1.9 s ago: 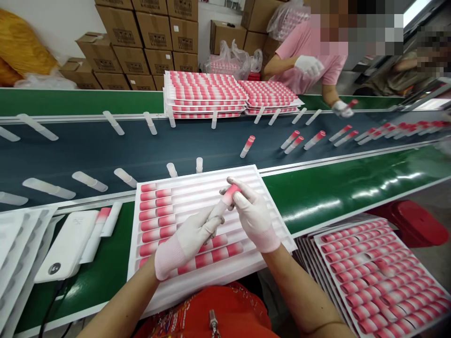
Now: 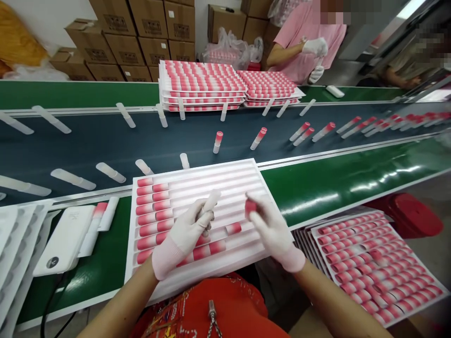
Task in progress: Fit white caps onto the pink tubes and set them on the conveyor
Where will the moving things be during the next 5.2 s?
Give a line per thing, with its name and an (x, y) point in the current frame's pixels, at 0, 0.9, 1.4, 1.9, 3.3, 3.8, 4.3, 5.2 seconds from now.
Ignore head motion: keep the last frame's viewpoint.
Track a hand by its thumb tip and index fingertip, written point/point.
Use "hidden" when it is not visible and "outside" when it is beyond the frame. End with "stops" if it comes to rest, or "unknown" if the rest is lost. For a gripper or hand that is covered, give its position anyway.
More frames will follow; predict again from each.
white tube: (209, 206) (215, 204) (234, 143) (242, 144) stops
pink gradient cap: (251, 207) (228, 191) (246, 134) stops
white tube: (185, 161) (185, 161) (188, 157) (190, 155) (206, 196) (212, 205) (207, 208) (210, 146)
pink gradient cap: (233, 228) (233, 228) (233, 228) (233, 228) (231, 188) (229, 196) (216, 202) (212, 136)
left hand: (212, 212)/(214, 208) (220, 208)/(231, 214) (198, 166)/(194, 159) (199, 162)/(194, 158) (212, 200)/(213, 207) (219, 209)/(217, 216) (218, 210)/(215, 212) unknown
right hand: (249, 213)/(243, 197) (229, 196)/(221, 181) (235, 143)/(238, 141) (231, 196)/(227, 187) (226, 194)/(223, 178) (221, 202)/(218, 192) (206, 211)/(204, 209) (216, 179)/(216, 166)

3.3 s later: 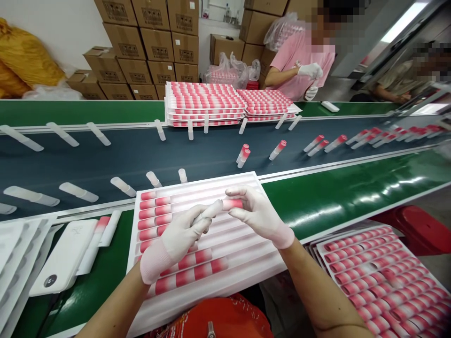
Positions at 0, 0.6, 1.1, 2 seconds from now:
white tube: (209, 212) (215, 222) (210, 224) (213, 160)
pink gradient cap: (233, 204) (232, 213) (219, 219) (215, 151)
left hand: (215, 215)/(215, 222) (221, 225)/(220, 232) (221, 226)/(218, 228) unknown
right hand: (229, 209)/(226, 193) (224, 218)/(221, 207) (210, 228)/(208, 226) (219, 193)/(219, 179)

